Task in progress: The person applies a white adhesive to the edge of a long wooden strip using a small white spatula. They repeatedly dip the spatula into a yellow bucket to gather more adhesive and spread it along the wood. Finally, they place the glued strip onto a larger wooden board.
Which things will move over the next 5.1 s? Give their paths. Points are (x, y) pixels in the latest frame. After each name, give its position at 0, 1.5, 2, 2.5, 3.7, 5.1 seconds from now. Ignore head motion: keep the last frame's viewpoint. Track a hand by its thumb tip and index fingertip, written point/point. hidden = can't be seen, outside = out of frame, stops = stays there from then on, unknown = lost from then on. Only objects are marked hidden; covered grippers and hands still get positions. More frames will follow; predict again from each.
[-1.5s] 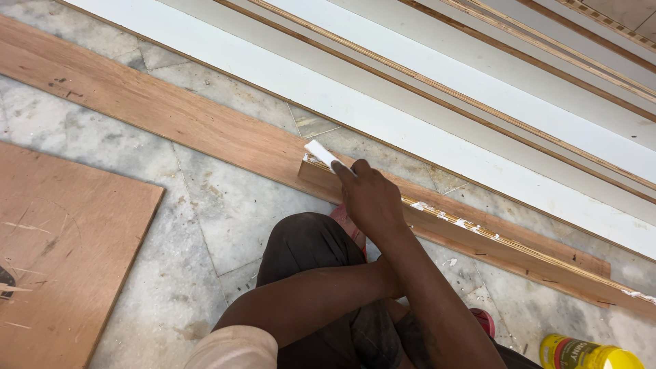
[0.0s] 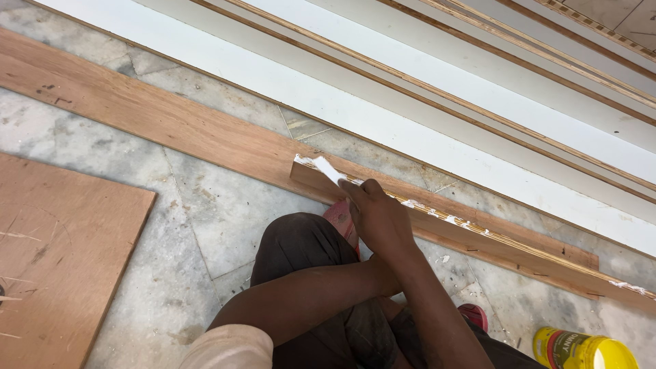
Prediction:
small white spatula: (330, 171) outside outside outside (600, 310) (569, 290)
long wooden strip with glued edge: (533, 263) (553, 276) stops
left hand: (429, 292)/(424, 277) (348, 288)/(352, 273) (355, 287)/(355, 274) (358, 285)/(360, 273) (428, 296)/(430, 286) (439, 302)/(442, 291)
right hand: (352, 205)/(343, 184) outside outside outside (616, 346)/(604, 332) (578, 323)/(576, 304)

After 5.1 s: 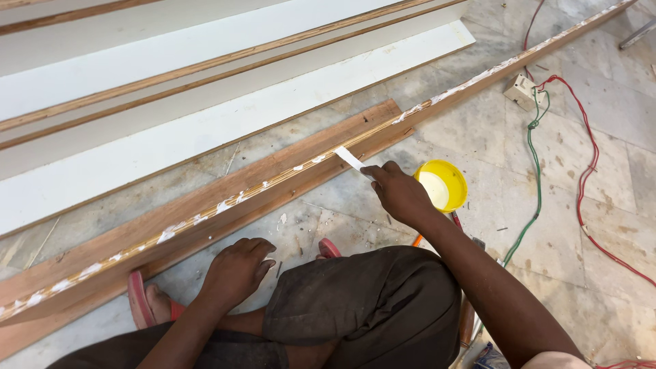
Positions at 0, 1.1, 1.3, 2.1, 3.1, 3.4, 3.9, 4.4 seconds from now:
small white spatula: (354, 162) (391, 136) (395, 134) (368, 152) (397, 135) (341, 167) (309, 177) (303, 178)
left hand: (272, 266)/(270, 252) (330, 197)/(330, 182) (326, 196)/(327, 182) (314, 194)/(313, 176) (300, 196)/(295, 161) (289, 200)/(282, 160) (276, 210)/(262, 163) (266, 215)/(249, 168)
right hand: (374, 184)/(365, 168) (398, 161)/(398, 146) (399, 157)/(401, 141) (383, 181)/(376, 162) (411, 160)/(407, 145) (365, 190)/(354, 173) (337, 211)/(322, 189) (325, 209)/(314, 188)

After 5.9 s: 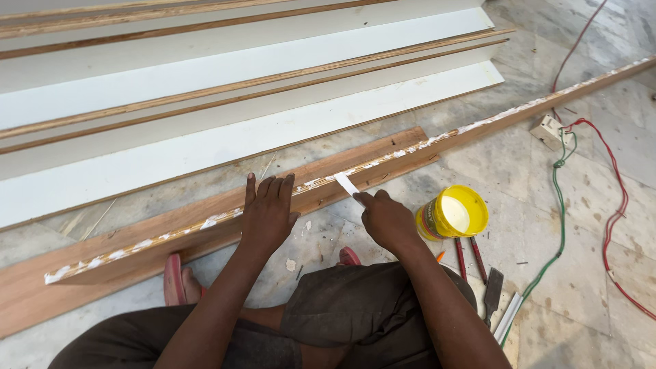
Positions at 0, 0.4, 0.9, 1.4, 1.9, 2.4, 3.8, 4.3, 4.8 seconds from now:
small white spatula: (348, 187) (387, 160) (360, 171) (399, 155) (421, 147) (452, 128) (474, 189) (484, 196) (469, 190)
long wooden strip with glued edge: (382, 165) (383, 164) (384, 161) (388, 159) stops
left hand: (296, 216)/(289, 177) (303, 202)/(301, 166) (295, 189)/(302, 165) (296, 184)/(304, 167) (295, 185)/(301, 170) (295, 186)/(298, 169) (296, 194)/(294, 170) stops
right hand: (368, 209)/(360, 191) (396, 190)/(392, 173) (374, 197)/(370, 181) (406, 176)/(405, 164) (429, 166)/(431, 155) (452, 153)/(450, 145) (475, 217)/(467, 214) (478, 226)/(486, 215) (466, 220)/(472, 208)

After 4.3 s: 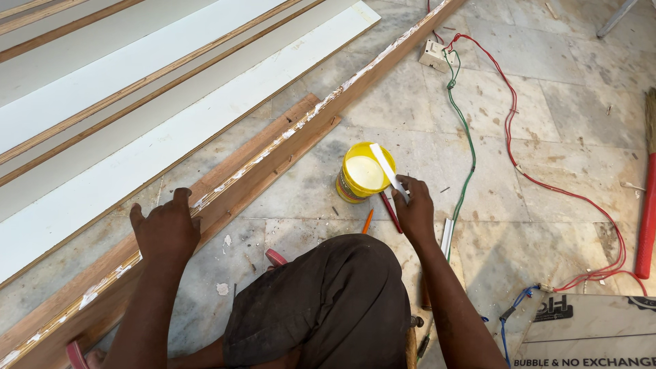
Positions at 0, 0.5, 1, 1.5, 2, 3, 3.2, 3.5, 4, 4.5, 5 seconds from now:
small white spatula: (387, 170) (372, 168) (366, 162) (366, 162) (372, 175) (510, 264) stops
yellow glue bucket: (364, 172) (364, 172) (364, 172) (359, 169) (363, 176) (495, 260) stops
long wooden strip with glued edge: (285, 140) (286, 143) (281, 144) (281, 141) (287, 142) (287, 143) (286, 142) (271, 134) (176, 181) (129, 214) (143, 207)
left hand: (197, 223)/(184, 197) (198, 224)/(185, 198) (194, 226)/(182, 201) (188, 226)/(171, 207) (193, 228)/(178, 204) (189, 227)/(178, 214) (190, 225)/(178, 214) (154, 224)/(141, 212) outside outside outside
right hand: (394, 190)/(399, 176) (382, 188)/(384, 174) (361, 197)/(386, 158) (347, 190)/(362, 135) (386, 168)/(381, 160) (548, 257)/(565, 261) (504, 209)/(512, 200) (341, 158)/(343, 133) (283, 142)/(269, 111) (251, 134)/(235, 112) (286, 122)/(273, 95)

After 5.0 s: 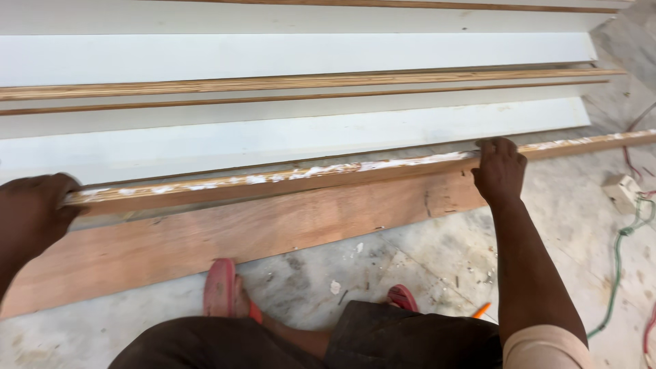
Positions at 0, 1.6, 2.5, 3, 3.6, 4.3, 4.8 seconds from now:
long wooden strip with glued edge: (343, 175) (368, 166) (394, 172) (358, 169) (355, 157) (268, 164) (186, 156)
left hand: (87, 205)/(75, 194) (201, 206)/(204, 154) (248, 189)/(249, 186) (167, 202)/(169, 185) (185, 176)/(181, 172) (173, 178)/(175, 166) (103, 145)/(109, 140)
right hand: (474, 171)/(481, 144) (340, 165)/(336, 146) (385, 168)/(375, 156) (337, 171)/(324, 162) (334, 160)/(332, 138) (332, 161)/(337, 132) (299, 153)/(302, 123)

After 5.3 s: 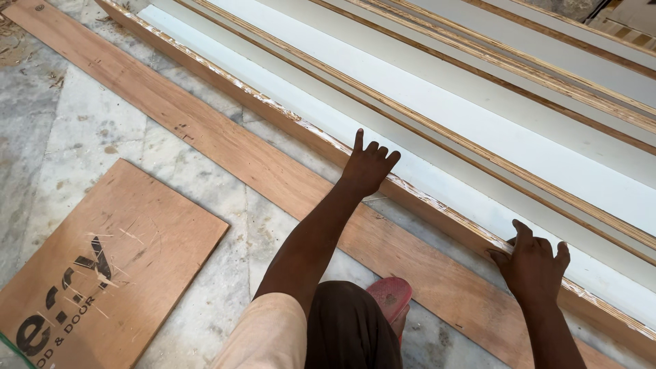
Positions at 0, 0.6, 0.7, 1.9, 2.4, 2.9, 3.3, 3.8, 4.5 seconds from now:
long wooden strip with glued edge: (395, 191) (378, 186) (377, 191) (467, 220) (468, 250) (409, 206) (395, 186) (395, 184) (361, 177)
left hand: (377, 168)/(392, 155) (379, 180)/(401, 160) (384, 183)/(407, 159) (335, 312)/(332, 286) (325, 325)/(325, 304) (367, 195)/(363, 166) (444, 201)/(442, 203) (397, 173)/(396, 176) (299, 124)/(300, 122)
right hand: (490, 253)/(517, 226) (506, 261)/(531, 242) (508, 262)/(530, 243) (494, 239)/(514, 221) (472, 257)/(493, 238) (471, 241)/(494, 220) (481, 246)/(508, 219) (601, 258)/(609, 262) (521, 280)/(528, 252)

